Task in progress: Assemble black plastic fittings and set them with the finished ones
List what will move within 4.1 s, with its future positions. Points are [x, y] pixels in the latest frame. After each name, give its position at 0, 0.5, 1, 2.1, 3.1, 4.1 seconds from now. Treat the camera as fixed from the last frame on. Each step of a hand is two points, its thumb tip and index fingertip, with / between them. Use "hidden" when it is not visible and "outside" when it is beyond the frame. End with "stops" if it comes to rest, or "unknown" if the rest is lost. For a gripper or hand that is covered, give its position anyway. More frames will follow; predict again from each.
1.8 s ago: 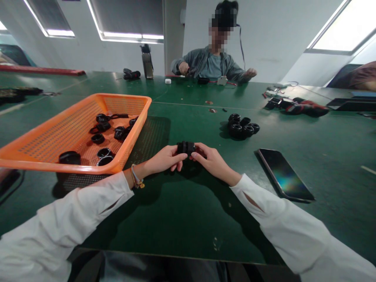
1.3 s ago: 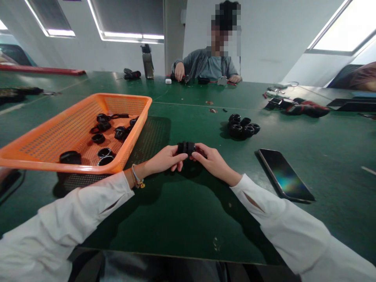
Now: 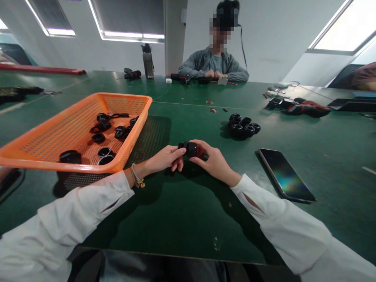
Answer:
left hand: [189, 150]/[184, 160] [189, 150]/[183, 162] [190, 149]/[184, 161] [175, 139]/[180, 152] [176, 146]/[179, 150] [176, 143]/[179, 152]
right hand: [190, 159]/[188, 144] [191, 158]/[189, 147] [191, 156]/[189, 148] [182, 159]/[181, 150] [184, 161]/[181, 148] [186, 160]/[182, 147]

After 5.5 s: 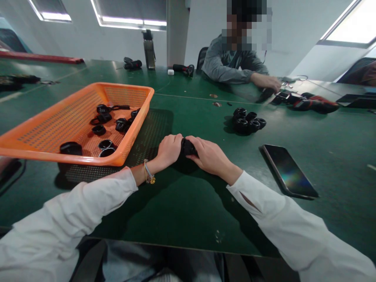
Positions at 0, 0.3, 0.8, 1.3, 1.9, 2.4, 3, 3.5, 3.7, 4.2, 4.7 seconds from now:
right hand: [187, 154]/[183, 141] [183, 156]/[184, 142] [180, 151]/[184, 143] [185, 144]/[186, 155] [189, 152]/[183, 139] [191, 138]/[190, 142] [196, 135]/[191, 143] [190, 137]/[189, 136] [193, 138]/[189, 137] [197, 135]/[190, 143] [188, 140]/[188, 139]

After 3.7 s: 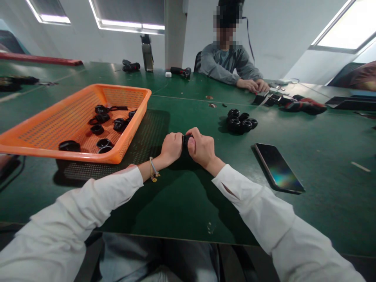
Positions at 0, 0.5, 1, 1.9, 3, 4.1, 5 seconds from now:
left hand: [178, 138]/[181, 143] [179, 135]/[180, 144] [179, 140]/[183, 144] [173, 132]/[177, 142] [173, 135]/[178, 142] [174, 133]/[178, 143] [173, 131]/[178, 142]
right hand: [188, 137]/[185, 137] [192, 134]/[186, 143] [183, 139]/[184, 138] [177, 148]/[179, 136] [182, 147]/[180, 134] stops

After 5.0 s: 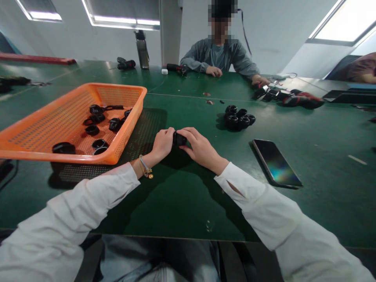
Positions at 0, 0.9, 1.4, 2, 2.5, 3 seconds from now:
black plastic threaded fitting: [179, 139] [181, 139] [181, 137] [182, 138] [181, 139] [207, 126]
left hand: [171, 129]/[176, 140] [172, 132]/[176, 142] [172, 132]/[177, 140] [174, 138]/[176, 138] [174, 131]/[178, 141] [180, 137]/[184, 136]
right hand: [180, 146]/[175, 135] [176, 143]/[180, 135] [178, 141]/[179, 134] [177, 141]/[178, 135] [178, 143]/[177, 136] [203, 130]/[205, 120]

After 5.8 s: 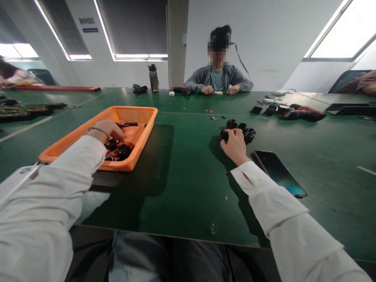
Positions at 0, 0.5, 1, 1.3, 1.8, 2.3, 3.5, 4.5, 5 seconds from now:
black plastic threaded fitting: [123, 152] [123, 152] [128, 149] [129, 127] [190, 149] [188, 154] stops
right hand: [223, 141]/[224, 132] [223, 141]/[223, 132] [222, 142]/[222, 134] [222, 141]/[221, 133] [197, 143]/[191, 150] [190, 150]/[198, 144] [193, 158]/[192, 146] stops

